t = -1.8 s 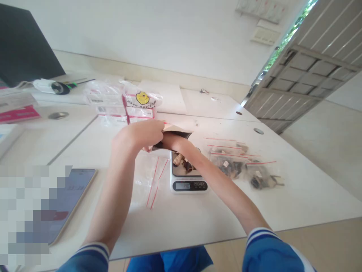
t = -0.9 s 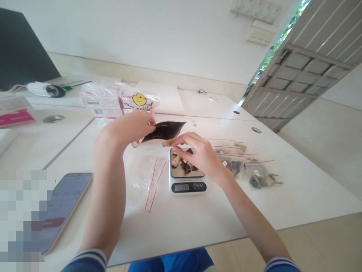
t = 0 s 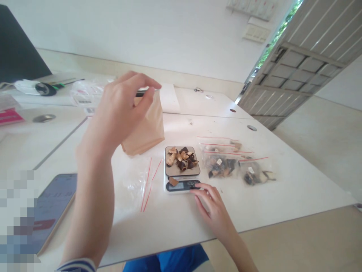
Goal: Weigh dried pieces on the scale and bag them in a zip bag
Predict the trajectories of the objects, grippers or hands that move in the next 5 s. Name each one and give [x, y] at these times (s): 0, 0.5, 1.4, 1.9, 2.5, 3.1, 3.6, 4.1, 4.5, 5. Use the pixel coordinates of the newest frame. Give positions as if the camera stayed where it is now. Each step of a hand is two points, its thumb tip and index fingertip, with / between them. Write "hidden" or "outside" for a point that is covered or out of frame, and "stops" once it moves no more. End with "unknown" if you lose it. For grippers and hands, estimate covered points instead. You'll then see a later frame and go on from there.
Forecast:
brown paper pouch: [146, 127] [140, 120] stops
clear zip bag with red seal: [139, 184] [139, 184] [139, 184] [132, 182] [138, 180] [149, 175] [153, 157] stops
dark dried piece: hidden hidden hidden hidden hidden hidden [193, 164] [216, 191] stops
right hand: [197, 196]/[190, 192] [169, 185]/[163, 181] [220, 203]/[214, 199] [220, 203]/[214, 198] [187, 200]/[180, 192] [185, 174]/[180, 171] [194, 170]/[190, 168] [220, 198]/[217, 193] [221, 198]/[216, 191] [219, 197]/[214, 193]

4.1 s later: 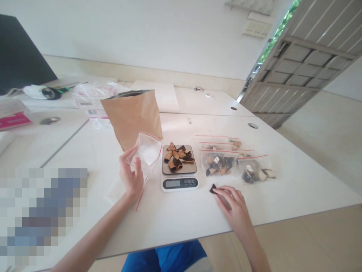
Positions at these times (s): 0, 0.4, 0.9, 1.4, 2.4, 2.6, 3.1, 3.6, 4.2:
left hand: [136, 157]/[134, 149] [137, 159]/[134, 151] [138, 160]/[136, 152] [139, 161]/[137, 153] [139, 159]/[136, 154] [138, 159]/[136, 154] [139, 160]/[137, 154] [144, 157]/[140, 151] [144, 156]/[141, 152]
right hand: [218, 196]/[214, 191] [218, 196]/[214, 190] [215, 195]/[211, 192] [199, 172]/[194, 169] [213, 185]/[208, 185] [213, 185]/[208, 185] [211, 181]/[206, 175] [185, 163]/[186, 149] [184, 163]/[180, 156]

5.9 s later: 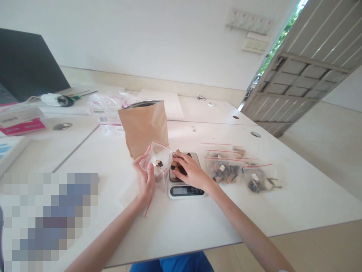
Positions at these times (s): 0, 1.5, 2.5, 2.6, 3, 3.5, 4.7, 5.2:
clear zip bag with red seal: hidden [159, 171] [162, 168] [162, 168] [161, 172] [163, 179] [180, 192] [181, 194]
pile of dried pieces: [178, 165] [161, 156] [160, 175] [161, 175] [160, 176] [164, 183] [180, 199] [179, 200]
right hand: [174, 170]/[172, 160] [155, 157]/[156, 151] [184, 152]/[181, 152] [182, 150]/[177, 148] [154, 157]/[152, 149] [166, 185]/[175, 164] [207, 179]/[202, 179] [210, 180]/[203, 182]

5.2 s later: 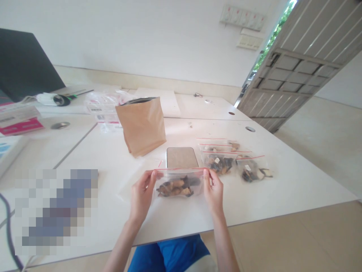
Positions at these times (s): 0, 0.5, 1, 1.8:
right hand: [205, 171]/[198, 173] [198, 171]/[196, 172] [197, 170]/[196, 172] [191, 174]/[189, 174]

